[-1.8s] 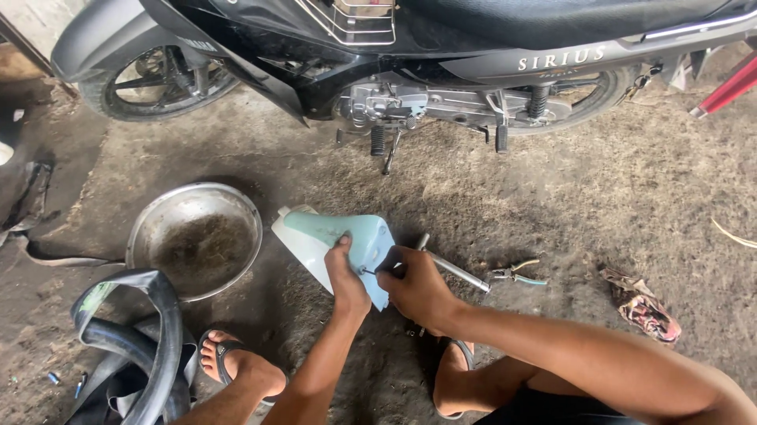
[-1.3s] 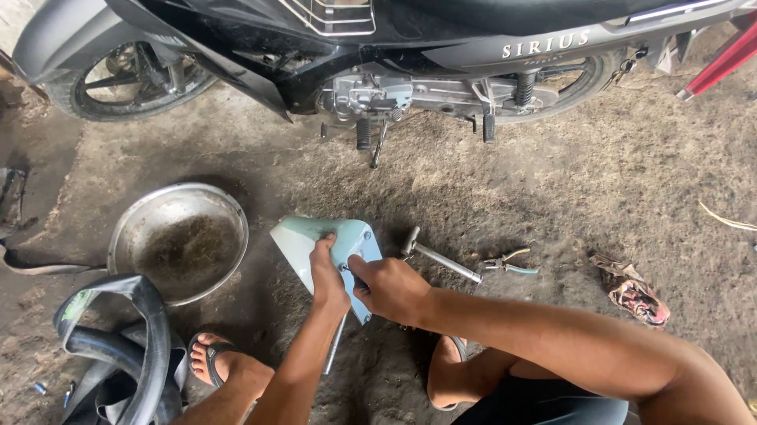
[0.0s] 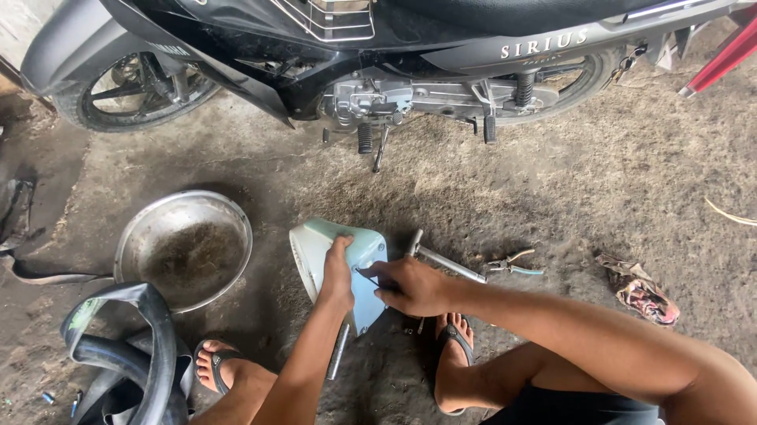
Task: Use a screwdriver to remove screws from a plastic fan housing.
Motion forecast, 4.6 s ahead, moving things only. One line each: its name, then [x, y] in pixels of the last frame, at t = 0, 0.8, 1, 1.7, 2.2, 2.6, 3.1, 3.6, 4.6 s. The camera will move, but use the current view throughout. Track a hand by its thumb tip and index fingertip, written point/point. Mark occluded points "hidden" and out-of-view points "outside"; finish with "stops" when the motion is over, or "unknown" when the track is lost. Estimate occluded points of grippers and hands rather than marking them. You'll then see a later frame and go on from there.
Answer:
light blue and white plastic fan: [341, 260] [314, 238] [323, 243] [335, 254] [343, 286] [350, 272] [328, 248] [312, 237] [330, 261]
dark-handled screwdriver: [381, 280] [366, 261] [372, 265] [364, 282] [373, 298] [367, 282] [359, 259] [357, 264] [359, 278]
left hand: [347, 237]/[352, 240] [325, 233]/[326, 227] [322, 237]/[325, 236] [341, 238]/[340, 239] [356, 260]/[361, 264] [348, 246]/[354, 248] [323, 227]/[333, 228] [319, 235]/[319, 229] [338, 240]/[344, 243]
right hand: [380, 289]/[371, 282] [362, 266]/[364, 266] [367, 278]/[363, 271] [371, 284]/[360, 275] [384, 303]/[375, 298] [377, 292]/[366, 287] [363, 268]/[359, 265] [355, 269]/[355, 275] [372, 282]/[360, 273]

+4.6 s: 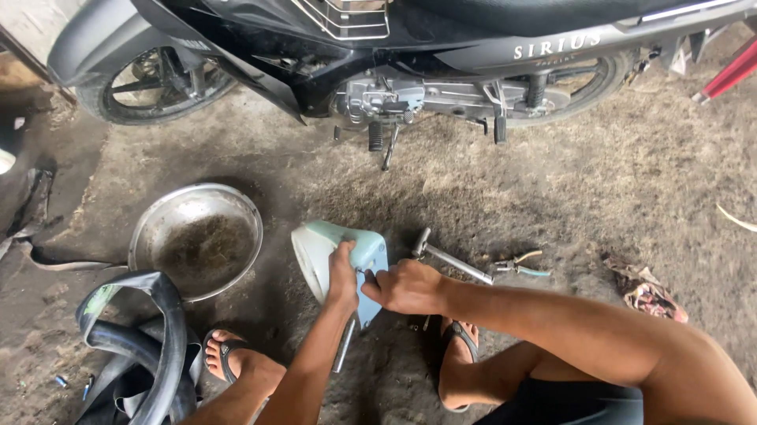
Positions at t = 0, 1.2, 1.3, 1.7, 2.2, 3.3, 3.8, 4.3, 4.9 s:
light blue and white plastic fan: [342, 260] [338, 241] [336, 238] [329, 246] [312, 237] [315, 243] [322, 242] [310, 233] [309, 233]
dark-handled screwdriver: [370, 277] [384, 278] [383, 269] [367, 275] [364, 260] [364, 261] [361, 267] [365, 268] [371, 264]
left hand: [351, 240]/[357, 243] [356, 238]/[355, 235] [353, 239]/[356, 237] [348, 238]/[348, 244] [329, 231]/[334, 232] [322, 233]/[329, 231] [330, 236]/[331, 236] [339, 234]/[337, 231] [350, 240]/[349, 232]
right hand: [383, 282]/[371, 273] [390, 287]/[376, 262] [386, 279]/[376, 267] [384, 286]/[369, 274] [368, 264]/[372, 274] [363, 263]/[363, 272] [369, 280]/[369, 278] [377, 283]/[381, 286] [379, 285]/[385, 286]

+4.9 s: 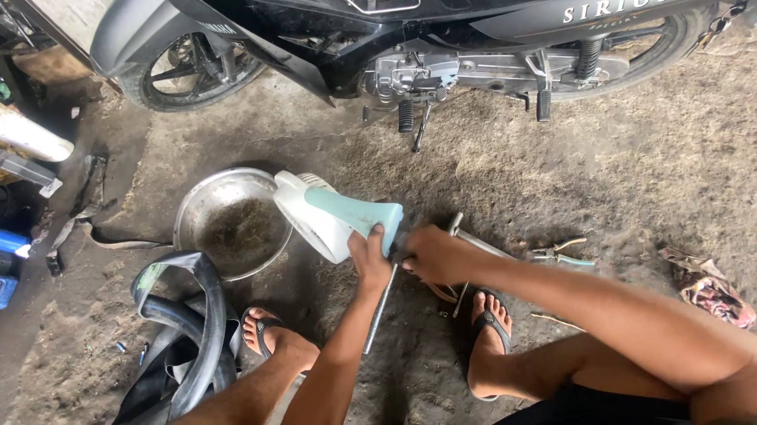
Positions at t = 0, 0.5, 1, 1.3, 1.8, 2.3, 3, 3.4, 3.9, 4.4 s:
dark-handled screwdriver: [402, 248] [393, 250] [388, 249] [384, 246] [383, 250] [384, 256] [387, 252] [384, 244] [381, 233] [371, 246]
left hand: [381, 224]/[381, 216] [358, 216]/[364, 214] [358, 219]/[365, 218] [348, 213]/[352, 213] [346, 214]/[349, 213] [365, 205]/[358, 207] [358, 209]/[355, 209] [359, 217]/[362, 217] [336, 209]/[341, 209] [338, 209]/[340, 209]
right hand: [411, 270]/[416, 271] [392, 259]/[397, 259] [395, 260]/[395, 257] [384, 255]/[375, 243] [387, 254]/[388, 256] [391, 259]/[382, 264] [384, 263]/[387, 266] [388, 262]/[397, 264] [375, 241]/[381, 253] [380, 257]/[376, 245]

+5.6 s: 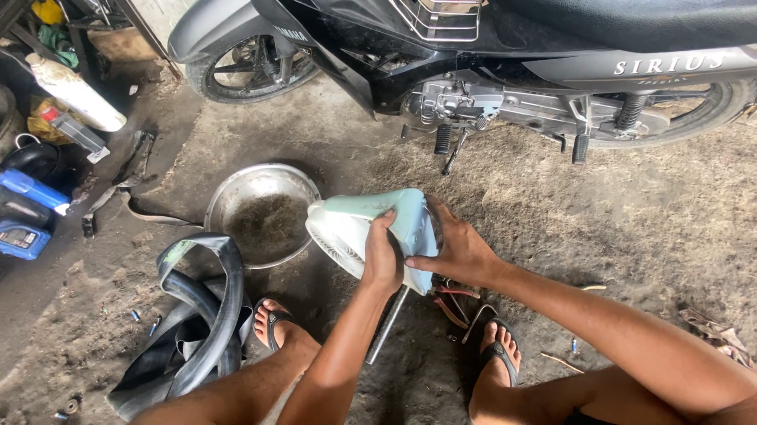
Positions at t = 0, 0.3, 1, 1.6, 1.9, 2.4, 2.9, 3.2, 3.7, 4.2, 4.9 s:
light blue and white plastic fan: [373, 233] [374, 237] [396, 233] [416, 245] [417, 245] [417, 238] [378, 215] [379, 221] [372, 212] [362, 208] [363, 206]
dark-handled screwdriver: [435, 227] [435, 228] [440, 224] [463, 226] [465, 229] [455, 229] [459, 229] [453, 237] stops
left hand: [396, 214]/[397, 205] [402, 214]/[406, 209] [369, 202]/[381, 205] [362, 200]/[413, 187] [367, 199]/[416, 186] [371, 202]/[416, 190] [371, 219]/[408, 189] [375, 223]/[398, 216] [375, 221]/[391, 213] [383, 224]/[394, 226] [400, 229]/[412, 236]
right hand: [409, 266]/[434, 199] [402, 262]/[431, 201] [416, 247]/[431, 209] [459, 223]/[447, 218] [452, 231]/[446, 223] [448, 236]/[446, 229] [451, 236]/[447, 231] [451, 240]/[451, 238] [453, 224]/[446, 228] [447, 241]/[451, 235] [458, 242]/[453, 234]

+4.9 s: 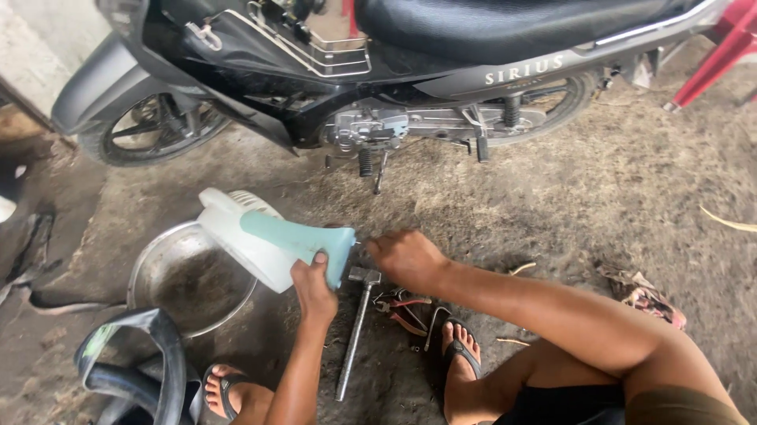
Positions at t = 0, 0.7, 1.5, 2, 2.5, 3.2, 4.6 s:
light blue and white plastic fan: [277, 241] [282, 246] [280, 256] [288, 250] [276, 240] [278, 235] [289, 253]
dark-handled screwdriver: [371, 244] [373, 247] [360, 238] [358, 249] [359, 255] [370, 244] [339, 272]
left hand: [319, 254]/[334, 258] [317, 255]/[335, 254] [281, 251]/[297, 246] [285, 247]/[298, 247] [305, 252]/[314, 251] [311, 252]/[324, 249] [255, 242]/[283, 231]
right hand: [380, 252]/[374, 246] [364, 253]/[367, 250] [355, 243]/[351, 236] [362, 256]/[365, 251] [371, 259]/[357, 254] [367, 257]/[364, 251] [334, 292]/[333, 224]

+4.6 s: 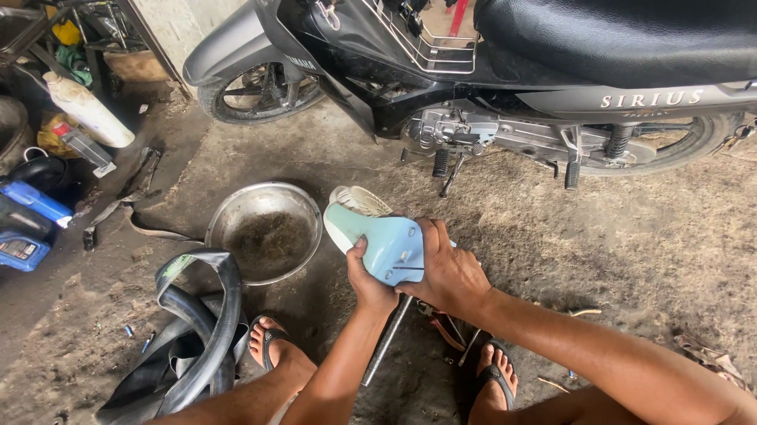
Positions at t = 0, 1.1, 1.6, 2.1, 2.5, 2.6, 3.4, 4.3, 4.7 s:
light blue and white plastic fan: [376, 237] [368, 222] [398, 214] [452, 260] [431, 275] [429, 275] [375, 250] [397, 260] [399, 258]
dark-handled screwdriver: [415, 269] [443, 253] [448, 244] [453, 234] [458, 225] [456, 224] [474, 199] [426, 260] [423, 259]
left hand: [356, 218]/[377, 215] [306, 224]/[326, 213] [329, 230]/[348, 221] [396, 227]/[408, 240] [397, 225]/[403, 255] [396, 224]/[403, 255] [308, 250]/[354, 198] [339, 267]/[376, 217] [344, 269]/[383, 217]
right hand: [405, 286]/[422, 222] [438, 219]/[441, 238] [462, 190]/[446, 221] [454, 203]/[462, 228] [423, 223]/[434, 244] [420, 224]/[431, 243] [465, 210]/[453, 206] [429, 268]/[420, 257] [429, 267]/[420, 253]

